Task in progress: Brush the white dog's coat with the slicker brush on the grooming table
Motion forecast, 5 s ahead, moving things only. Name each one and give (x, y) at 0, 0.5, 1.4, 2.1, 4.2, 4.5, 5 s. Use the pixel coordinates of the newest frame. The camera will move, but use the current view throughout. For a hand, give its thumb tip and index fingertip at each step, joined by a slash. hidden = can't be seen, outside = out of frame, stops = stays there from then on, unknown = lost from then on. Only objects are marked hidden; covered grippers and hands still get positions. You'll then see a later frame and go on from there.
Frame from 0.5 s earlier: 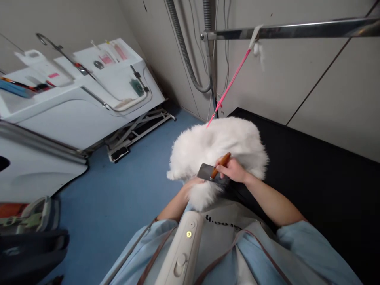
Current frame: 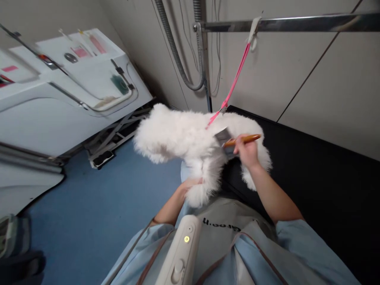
slicker brush with wooden handle: (230, 142) (232, 136) (225, 157) (205, 160) (232, 142) (215, 154) (242, 150)
fluffy white dog: (202, 142) (200, 134) (201, 134) (199, 136) (207, 138) (214, 132) (217, 133)
left hand: (205, 180)/(205, 178) (197, 171)/(204, 170) (196, 184)/(203, 185) (203, 189)/(201, 188) (189, 178)/(192, 171) (205, 183)/(205, 179) (221, 191)/(214, 176)
right hand: (228, 140)/(229, 144) (227, 140)/(227, 144) (227, 150)/(228, 152) (205, 148)/(212, 150) (232, 139)/(229, 145) (212, 146)/(215, 147) (232, 155)/(237, 155)

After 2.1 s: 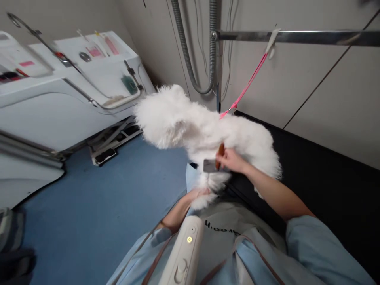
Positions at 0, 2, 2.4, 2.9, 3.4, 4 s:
slicker brush with wooden handle: (216, 162) (242, 146) (226, 157) (253, 154) (237, 158) (253, 136)
fluffy white dog: (208, 139) (215, 141) (223, 135) (227, 136) (224, 133) (227, 138)
left hand: (209, 192)/(208, 190) (197, 179)/(198, 173) (212, 186)/(212, 181) (228, 195)/(221, 179) (221, 196)/(220, 175) (224, 192)/(224, 179)
right hand: (217, 150)/(223, 153) (242, 143)/(238, 148) (223, 149)/(225, 150) (244, 159)/(247, 159) (241, 154)/(243, 156) (240, 143)/(242, 146)

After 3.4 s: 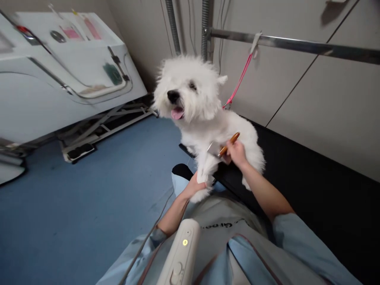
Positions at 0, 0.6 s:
slicker brush with wooden handle: (223, 149) (238, 128)
right hand: (227, 144)/(229, 148) (226, 134)/(229, 138)

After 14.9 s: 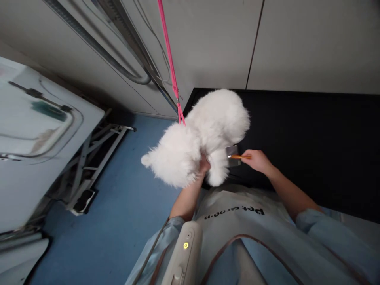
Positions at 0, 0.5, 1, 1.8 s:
slicker brush with wooden handle: (236, 157) (232, 142) (220, 155) (249, 170)
right hand: (242, 159)/(240, 159) (235, 150)/(234, 149) (230, 157)/(229, 157) (248, 172)/(247, 173)

